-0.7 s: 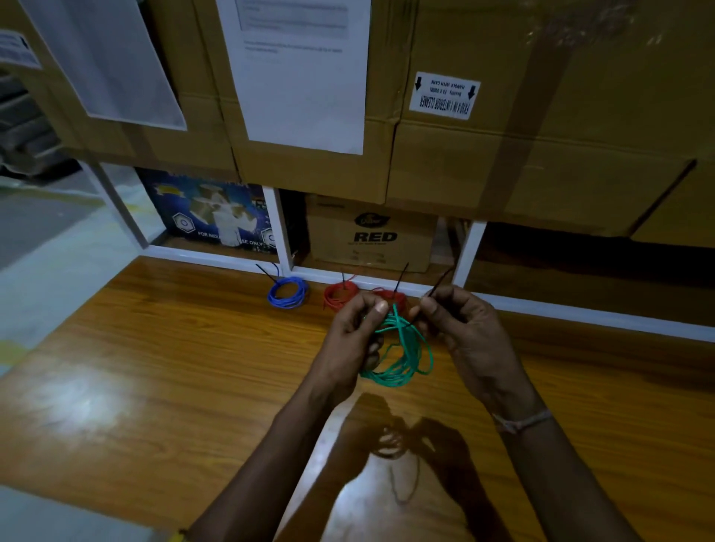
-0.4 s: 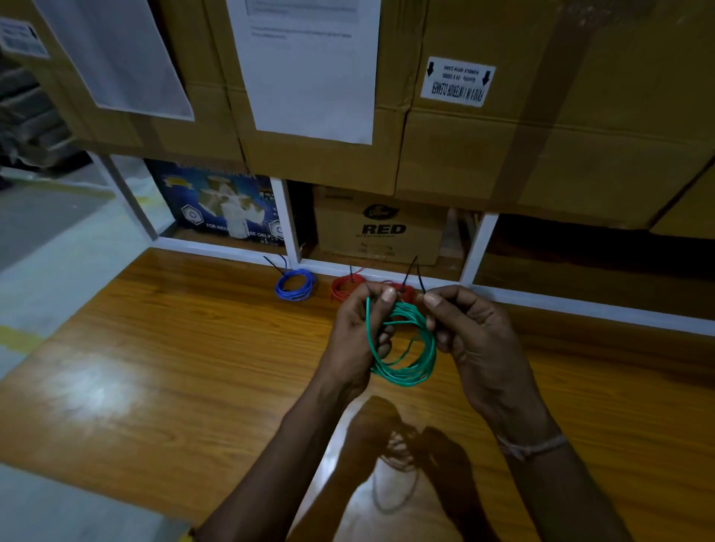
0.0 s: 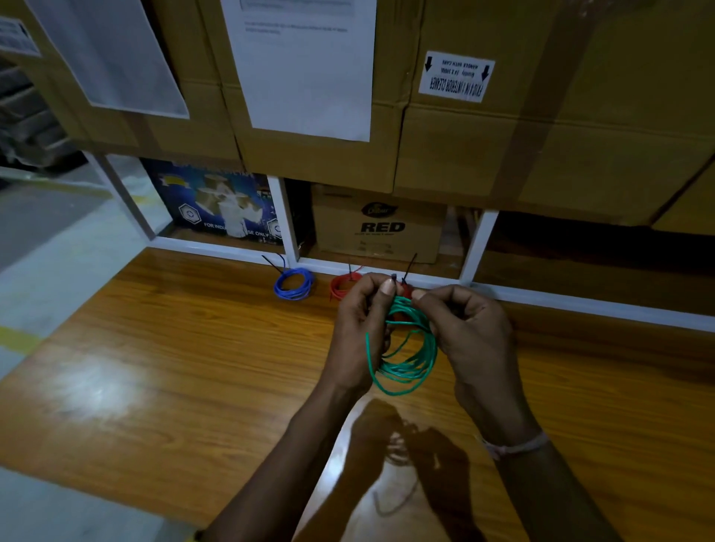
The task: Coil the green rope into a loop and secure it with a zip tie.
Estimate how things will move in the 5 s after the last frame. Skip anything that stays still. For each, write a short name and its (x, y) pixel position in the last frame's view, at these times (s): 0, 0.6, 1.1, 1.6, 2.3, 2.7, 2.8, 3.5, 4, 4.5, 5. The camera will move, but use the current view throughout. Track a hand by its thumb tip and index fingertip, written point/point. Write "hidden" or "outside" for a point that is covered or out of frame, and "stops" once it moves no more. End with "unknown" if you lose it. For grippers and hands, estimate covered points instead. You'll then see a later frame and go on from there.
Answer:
green rope coil: (403, 344) (410, 345) (414, 347) (417, 347) (416, 348) (414, 349) (410, 348) (415, 355) (423, 367) (399, 355) (399, 343)
black zip tie: (402, 287) (413, 287) (419, 288) (416, 287) (419, 291) (422, 292) (420, 290) (439, 316) (443, 293) (428, 286) (401, 315)
left hand: (389, 284)/(399, 296) (397, 287)/(406, 291) (404, 291)/(411, 292) (404, 289)/(412, 294) (403, 292)/(410, 297) (409, 298)/(417, 297) (406, 296)/(413, 294) (418, 306)/(425, 309) (421, 308)/(425, 320) (398, 309)/(393, 330) (387, 301)/(396, 314)
right hand: (417, 291)/(417, 300) (428, 297)/(424, 304) (429, 295)/(429, 306) (438, 299)/(435, 310) (433, 301)/(431, 312) (434, 294)/(427, 313) (434, 301)/(427, 315) (434, 290)/(432, 293) (461, 248)/(458, 254) (461, 228)/(459, 233) (408, 340)/(415, 333)

